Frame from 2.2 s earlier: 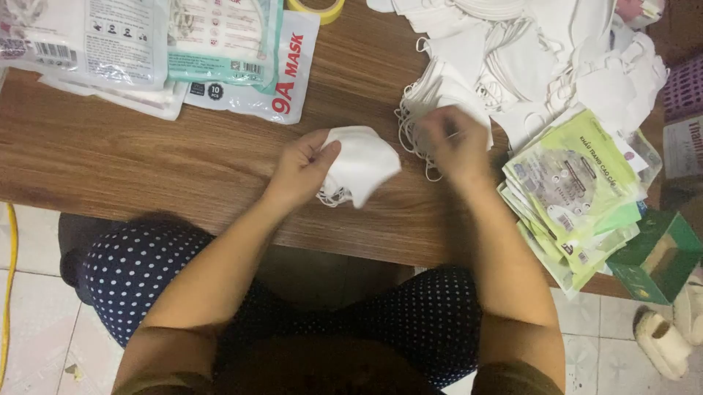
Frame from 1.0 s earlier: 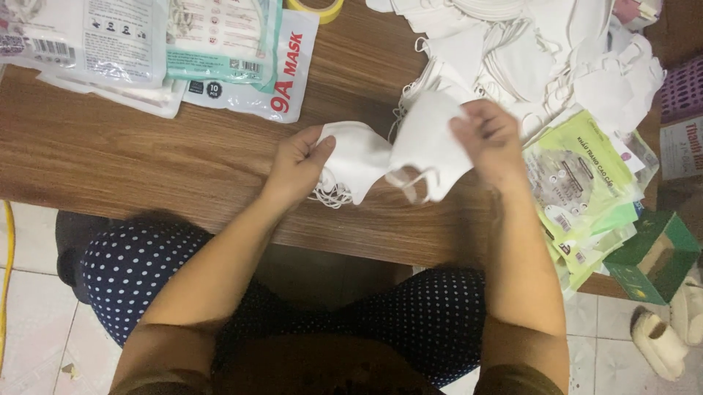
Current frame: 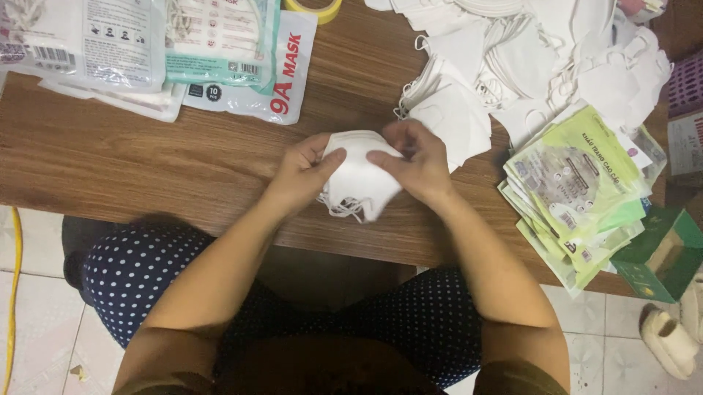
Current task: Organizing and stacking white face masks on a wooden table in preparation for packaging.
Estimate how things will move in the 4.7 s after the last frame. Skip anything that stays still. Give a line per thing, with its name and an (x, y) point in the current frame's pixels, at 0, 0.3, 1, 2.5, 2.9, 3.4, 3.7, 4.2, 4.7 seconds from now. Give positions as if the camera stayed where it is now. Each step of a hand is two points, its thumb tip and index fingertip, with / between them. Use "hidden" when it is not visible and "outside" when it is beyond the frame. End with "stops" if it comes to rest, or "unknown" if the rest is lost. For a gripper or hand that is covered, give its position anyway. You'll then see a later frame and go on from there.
stack of white face masks: (358, 172) (359, 169) (356, 156) (356, 165) (354, 165) (352, 163) (343, 171) (357, 176) (362, 168)
white face mask: (453, 124) (453, 124) (436, 127) hidden hidden hidden hidden hidden hidden
white face mask: hidden hidden hidden (451, 118) (449, 121) (446, 125) (386, 174) (373, 176) hidden
left hand: (343, 152)/(349, 143) (339, 153)/(338, 113) (335, 150)/(349, 134) (333, 139)/(341, 142) (329, 138)/(338, 142) (329, 138)/(339, 143) (339, 146)/(349, 153) (346, 153)/(354, 153) (339, 146)/(348, 147)
right hand: (367, 155)/(384, 132) (372, 165)/(378, 152) (438, 132)/(467, 112) (458, 130)/(468, 111) (454, 136)/(473, 113) (466, 115)/(470, 108) (392, 151)/(396, 143) (375, 154)/(382, 151) (451, 124)/(452, 115)

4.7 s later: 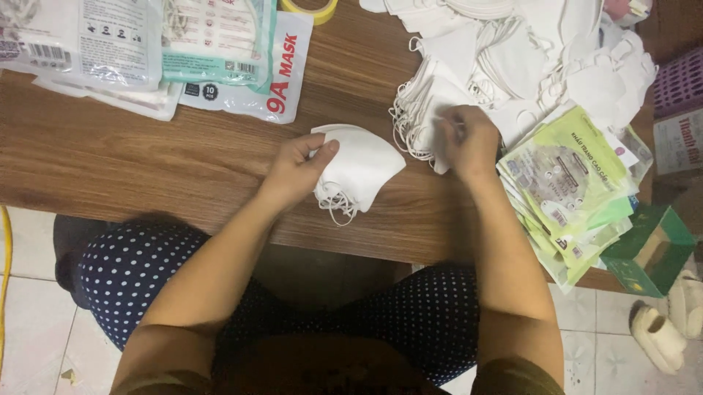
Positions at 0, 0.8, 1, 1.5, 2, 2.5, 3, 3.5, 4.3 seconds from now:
stack of white face masks: (356, 167) (354, 167) (355, 167) (354, 169) (352, 168) (342, 162) (354, 178) (350, 177) (358, 179)
white face mask: (444, 114) (444, 114) (444, 114) (444, 114) (445, 123) (418, 168) (381, 182) (387, 171) (377, 184)
left hand: (332, 145)/(341, 146) (329, 143)/(339, 146) (331, 144)/(341, 147) (331, 145)/(340, 149) (326, 145)/(335, 146) (331, 144)/(335, 145) (344, 153)/(353, 166) (343, 151)/(353, 160) (351, 163)/(351, 157)
right hand: (443, 122)/(444, 112) (444, 133)/(459, 106) (440, 132)/(456, 107) (441, 137)/(457, 109) (453, 119)/(458, 111) (428, 142)/(436, 122) (386, 155)/(391, 147) (394, 142)/(397, 135) (374, 158)/(379, 151)

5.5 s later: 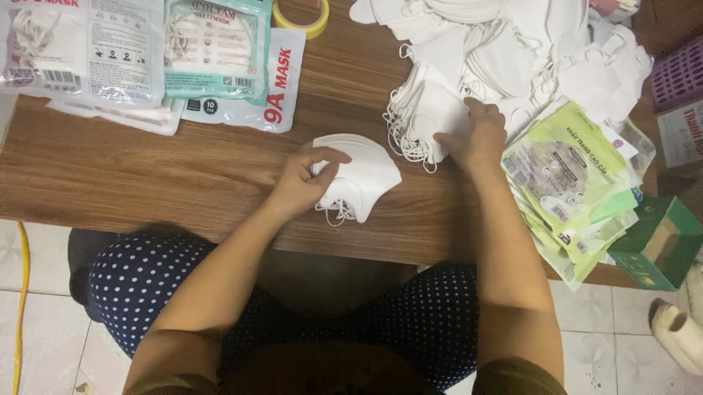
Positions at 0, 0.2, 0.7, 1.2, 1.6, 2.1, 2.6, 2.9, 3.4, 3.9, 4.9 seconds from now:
stack of white face masks: (356, 174) (352, 169) (333, 164) (347, 168) (352, 174) (354, 177) (350, 170) (344, 176) (351, 172) (351, 177) (340, 178)
white face mask: (442, 114) (437, 114) (385, 157) hidden hidden hidden hidden hidden hidden hidden hidden
white face mask: hidden hidden hidden (439, 106) (439, 106) (439, 114) (419, 131) (365, 167) hidden hidden hidden
white face mask: hidden hidden hidden hidden hidden hidden hidden (447, 111) (447, 111) (439, 108) (359, 171)
left hand: (332, 162)/(348, 161) (330, 160)/(345, 159) (329, 150)/(333, 147) (325, 146)/(334, 149) (327, 151)/(332, 153) (336, 155)/(338, 156) (327, 146)/(332, 143) (324, 144)/(335, 143) stops
right hand: (441, 136)/(468, 103) (460, 122)/(466, 111) (409, 139)/(414, 128) (402, 134)/(405, 124) (441, 130)/(467, 110) (443, 134)/(462, 123) (431, 137)/(436, 107) (377, 169)/(379, 146) (373, 169)/(377, 144) (444, 126)/(470, 104) (379, 154)/(386, 148)

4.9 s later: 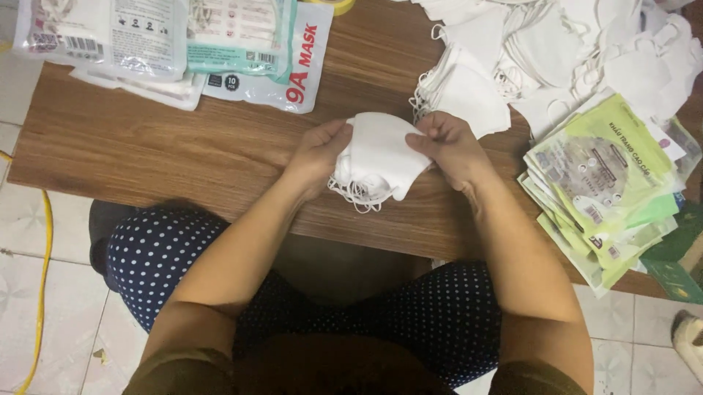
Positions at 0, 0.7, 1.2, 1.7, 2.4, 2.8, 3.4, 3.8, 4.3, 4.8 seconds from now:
stack of white face masks: (365, 160) (374, 156) (384, 164) (375, 163) (361, 164) (370, 160) (381, 159) (374, 162) (374, 162) (363, 164)
white face mask: (477, 97) (477, 97) (477, 97) (466, 96) (410, 141) (380, 156) hidden hidden hidden hidden
white face mask: hidden hidden hidden hidden hidden (469, 93) (469, 93) (469, 93) (466, 91) (394, 156)
left hand: (348, 126)/(360, 123) (349, 126)/(363, 120) (355, 134)/(367, 126) (349, 131)/(359, 127) (348, 130)/(360, 125) (354, 129)/(362, 123) (355, 132)/(362, 120) (358, 137)/(363, 128) (355, 135)/(361, 126) (349, 129)/(358, 125)
right hand: (407, 137)/(415, 132) (405, 141)/(413, 134) (468, 114)/(502, 87) (471, 116)/(501, 89) (434, 128)/(437, 122) (396, 145)/(401, 141) (474, 109)/(491, 94) (471, 117)/(504, 87) (490, 101)/(494, 94) (415, 139)/(417, 134)

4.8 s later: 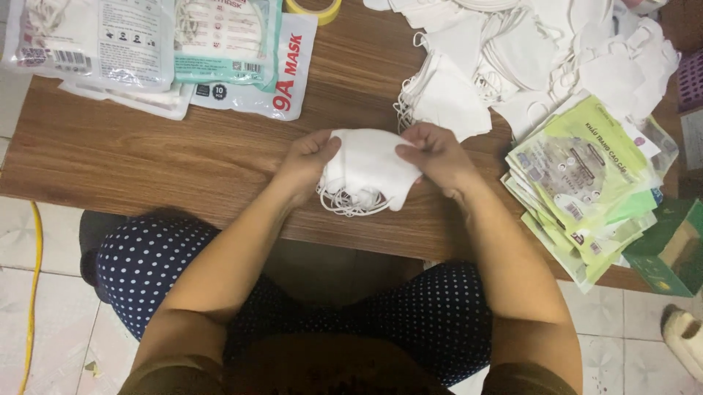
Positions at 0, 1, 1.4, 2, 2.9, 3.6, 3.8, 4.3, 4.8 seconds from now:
stack of white face masks: (349, 173) (289, 111) (296, 115) (359, 166) (351, 172) (362, 168) (366, 162) (371, 157) (363, 162)
small stack of white face masks: hidden (348, 168) (356, 168) (440, 106) hidden hidden hidden hidden hidden
white face mask: hidden hidden hidden (456, 98) (375, 169) hidden hidden hidden hidden
left hand: (335, 139)/(344, 135) (253, 90)/(261, 65) (255, 89)/(260, 71) (335, 137)/(342, 124) (345, 144)/(351, 140) (356, 155)/(360, 133) (358, 165)/(347, 113) (350, 159)/(363, 133) (348, 153)/(356, 137)
right hand: (399, 148)/(401, 142) (363, 169)/(382, 133) (367, 166)/(378, 141) (454, 117)/(484, 93) (388, 149)/(390, 144) (377, 171)/(383, 159) (378, 163)/(383, 154) (461, 117)/(484, 97) (483, 93)/(490, 87)

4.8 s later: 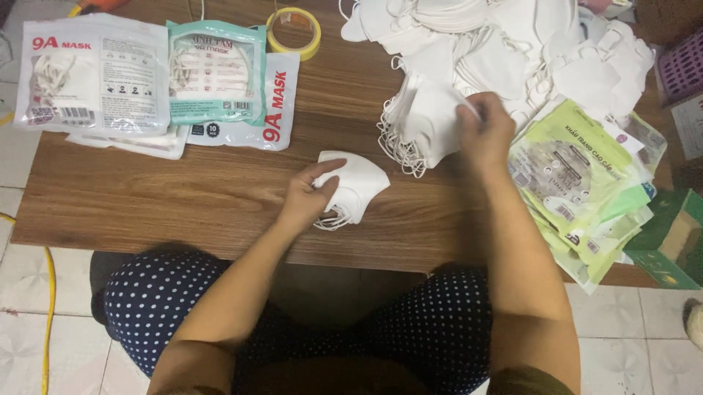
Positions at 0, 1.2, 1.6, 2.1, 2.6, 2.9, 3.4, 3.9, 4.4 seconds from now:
white face mask: hidden (432, 121) (430, 117) (435, 131) (368, 185) (365, 186) hidden hidden hidden
white face mask: hidden hidden hidden hidden (433, 121) (433, 121) (433, 121) (430, 121) (423, 141)
left hand: (337, 179)/(343, 162) (334, 169)/(336, 169) (328, 165)/(338, 164) (325, 165)/(328, 162) (328, 164)/(338, 164) (337, 171)/(340, 168) (334, 171)/(339, 166) (330, 169)/(338, 168) (332, 170)/(330, 144)
right hand: (459, 110)/(465, 104) (438, 139)/(463, 113) (437, 140)/(459, 111) (460, 124)/(467, 120) (379, 168)/(387, 168) (374, 169)/(381, 168) (444, 132)/(444, 121) (434, 142)/(457, 115) (447, 130)/(454, 124)

